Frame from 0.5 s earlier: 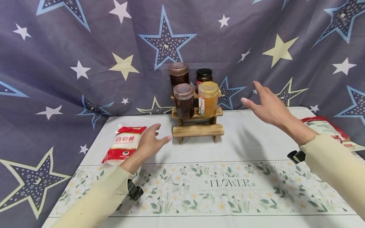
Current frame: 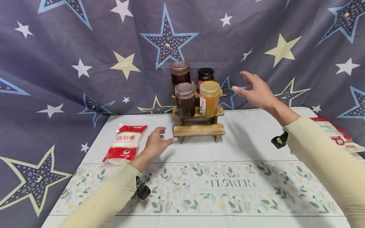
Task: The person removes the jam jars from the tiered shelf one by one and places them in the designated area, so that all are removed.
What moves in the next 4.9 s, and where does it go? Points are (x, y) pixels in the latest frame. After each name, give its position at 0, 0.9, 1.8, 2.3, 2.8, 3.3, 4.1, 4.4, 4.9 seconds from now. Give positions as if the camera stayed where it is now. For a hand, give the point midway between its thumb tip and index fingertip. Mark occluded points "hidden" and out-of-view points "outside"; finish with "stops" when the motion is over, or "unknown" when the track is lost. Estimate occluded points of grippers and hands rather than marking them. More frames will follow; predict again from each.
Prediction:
small jam jar with black lid and pink label: (205, 77) (205, 77) (205, 77) (205, 77) (205, 76) (209, 74) (235, 77) (244, 84) (250, 102)
left hand: (167, 132) (174, 132) stops
right hand: (232, 80) (213, 66) (203, 67) (198, 71) (199, 72) (203, 69) (228, 69) (238, 78) (243, 95)

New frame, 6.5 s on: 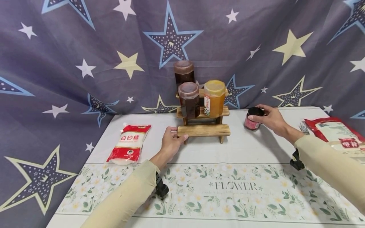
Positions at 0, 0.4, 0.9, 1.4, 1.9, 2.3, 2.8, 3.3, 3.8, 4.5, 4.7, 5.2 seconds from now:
tall dark jam jar: (184, 74) (184, 74) (184, 74) (184, 74) (184, 74) (184, 74) (185, 74) (182, 74) (183, 75) (187, 68) (193, 62) (216, 54)
right hand: (248, 112) (249, 109) (251, 83) (229, 61) (209, 58) (193, 62) (182, 63) (177, 69) (177, 69) (181, 59) (188, 50) (212, 40)

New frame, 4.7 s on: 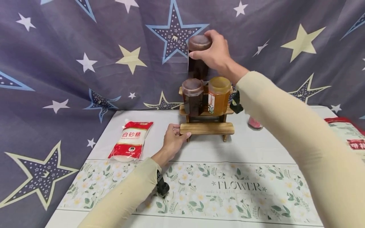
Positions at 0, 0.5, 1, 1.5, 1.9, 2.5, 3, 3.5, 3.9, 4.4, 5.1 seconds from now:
tall dark jam jar: (198, 58) (223, 49) (263, 59) (290, 86) (290, 101) (283, 113) stops
right hand: (193, 45) (219, 34) (264, 46) (290, 74) (289, 89) (282, 103) (282, 105) (284, 103) (282, 84) (254, 84) (229, 85)

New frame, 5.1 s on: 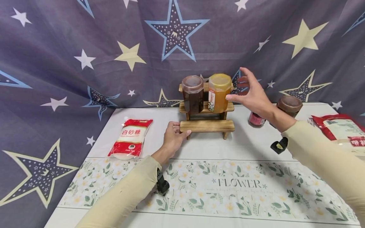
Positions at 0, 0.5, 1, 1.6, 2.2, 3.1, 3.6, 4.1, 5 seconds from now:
yellow jam jar: (219, 93) (219, 93) (219, 93) (226, 95) (253, 104) (267, 126) (269, 128) (269, 128) (274, 123)
right hand: (229, 82) (215, 87) (215, 87) (221, 88) (250, 98) (263, 119) (266, 123) (266, 123) (242, 94)

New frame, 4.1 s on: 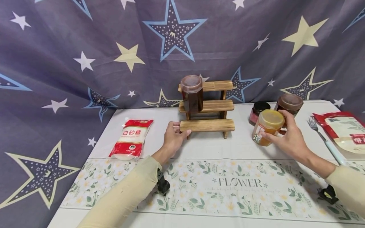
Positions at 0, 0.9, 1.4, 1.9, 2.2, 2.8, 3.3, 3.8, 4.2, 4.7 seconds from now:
tall dark jam jar: (192, 94) (192, 94) (192, 94) (192, 94) (192, 94) (192, 94) (205, 93) (224, 90) (259, 85) (307, 89)
right hand: (266, 122) (241, 93) (209, 86) (191, 86) (187, 86) (187, 86) (199, 87) (220, 82) (256, 77) (309, 80)

